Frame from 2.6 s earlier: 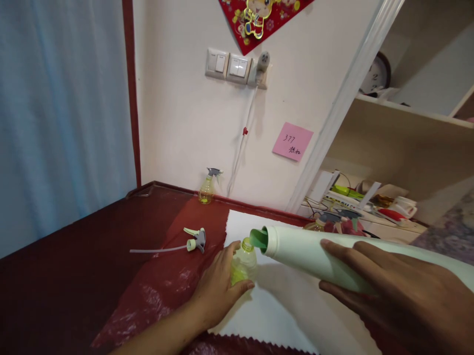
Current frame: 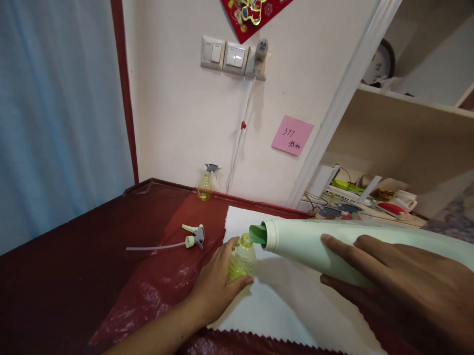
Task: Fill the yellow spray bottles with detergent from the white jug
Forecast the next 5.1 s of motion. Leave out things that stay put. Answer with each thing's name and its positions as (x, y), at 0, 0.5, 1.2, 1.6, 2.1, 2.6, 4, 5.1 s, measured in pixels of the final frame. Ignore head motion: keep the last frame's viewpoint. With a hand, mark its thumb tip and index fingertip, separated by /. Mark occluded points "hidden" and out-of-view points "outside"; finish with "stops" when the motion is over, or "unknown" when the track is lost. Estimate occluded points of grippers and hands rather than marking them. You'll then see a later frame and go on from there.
white detergent jug: (344, 250) (345, 250) (345, 249) (345, 248) (345, 248) (345, 247) (329, 255) (276, 221)
right hand: (353, 272)/(328, 243) (354, 274)/(327, 242) (362, 273)/(329, 242) (359, 272)/(327, 243) (366, 276)/(331, 241) (368, 274)/(330, 243) (332, 259)/(332, 231) (301, 220)/(316, 207)

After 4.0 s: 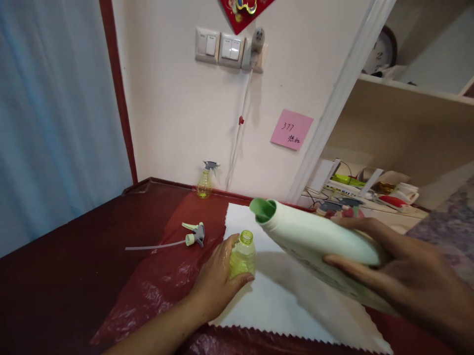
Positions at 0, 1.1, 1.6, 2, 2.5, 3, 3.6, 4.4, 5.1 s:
white detergent jug: (330, 249) (277, 217) (284, 214) stops
grey and pale green spray head with tube: (195, 235) (195, 235) (195, 235) (195, 235) (202, 227) (227, 139) (253, 161) (245, 212) (246, 212)
left hand: (245, 274)/(239, 238) (245, 269)/(239, 235) (237, 264)/(234, 225) (202, 225)/(200, 216) (202, 234)/(205, 224) (237, 148)/(230, 140) (264, 171)/(255, 166) (255, 227)/(242, 211) (255, 226)/(244, 212)
right hand: (332, 254)/(332, 226) (301, 216)/(316, 202) (239, 266)/(246, 233) (235, 278)/(247, 234) stops

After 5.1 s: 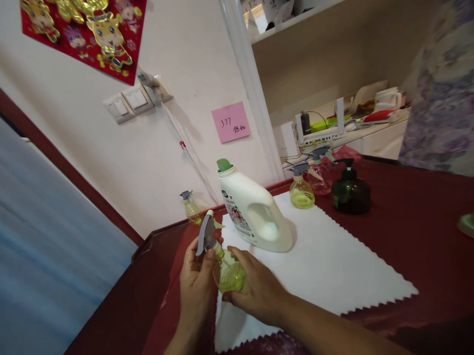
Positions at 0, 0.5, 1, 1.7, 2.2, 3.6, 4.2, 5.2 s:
yellow spray bottle: (229, 272) (229, 272) (230, 272) (233, 274) (224, 283) (221, 296) (218, 296) (222, 292)
grey and pale green spray head with tube: (209, 234) (209, 235) (212, 234) (218, 239) (212, 244) (215, 248) stops
left hand: (212, 246)/(204, 235) (213, 250)/(204, 238) (216, 252)/(212, 240) (213, 253)/(210, 246) (213, 255)/(218, 245) (222, 257)/(215, 252) (213, 258)/(222, 248) (224, 260)/(217, 247)
right hand: (226, 300)/(228, 247) (227, 301)/(228, 248) (227, 300)/(227, 248) (229, 294)/(228, 247) (216, 245)/(207, 229) (213, 252)/(216, 248) (214, 249)/(218, 245) (216, 249)/(218, 246)

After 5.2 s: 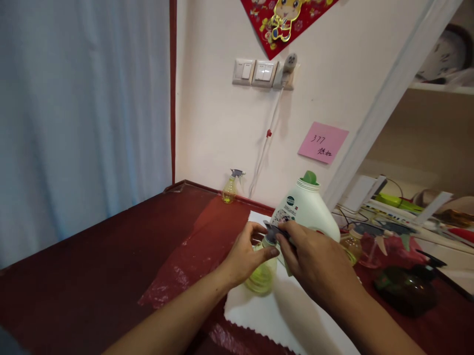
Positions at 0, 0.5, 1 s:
left hand: (280, 250)/(268, 234) (275, 243)/(274, 234) (273, 242)/(274, 238)

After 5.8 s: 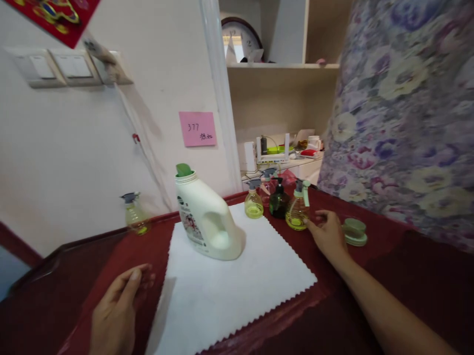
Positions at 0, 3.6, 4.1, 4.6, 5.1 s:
yellow spray bottle: (136, 219) (146, 271) (163, 289) (166, 293) (165, 289)
grey and pale green spray head with tube: (130, 198) (126, 239) (155, 252) (156, 261) (95, 243)
left hand: (143, 267)/(145, 269) (159, 272)/(152, 251) (177, 298)/(169, 258) (161, 264)/(165, 246) (116, 240)/(120, 230)
right hand: (306, 216)/(315, 212) (276, 253)/(274, 248) (201, 299)/(194, 264) (172, 299)/(172, 265) (165, 311)/(170, 263)

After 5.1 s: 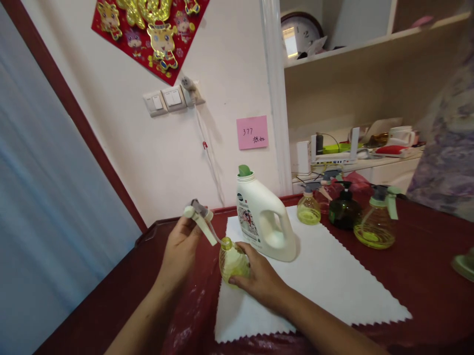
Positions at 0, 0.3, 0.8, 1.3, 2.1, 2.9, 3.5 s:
white detergent jug: (264, 218) (264, 218) (264, 218) (264, 218) (264, 218) (257, 224) (297, 256)
grey and pale green spray head with tube: (200, 215) (162, 211) (183, 254) (183, 277) (187, 290) stops
left hand: (207, 216)/(205, 210) (181, 212)/(177, 205) (181, 254)/(183, 242) (179, 271)/(188, 261) (220, 266)/(215, 236) (240, 277)/(228, 244) (240, 278)/(229, 246)
right hand: (232, 281)/(233, 245) (234, 280)/(234, 245) (234, 280)/(236, 245) (235, 280)/(237, 244) (235, 272)/(240, 238) (263, 205)/(273, 196) (278, 228)/(284, 209)

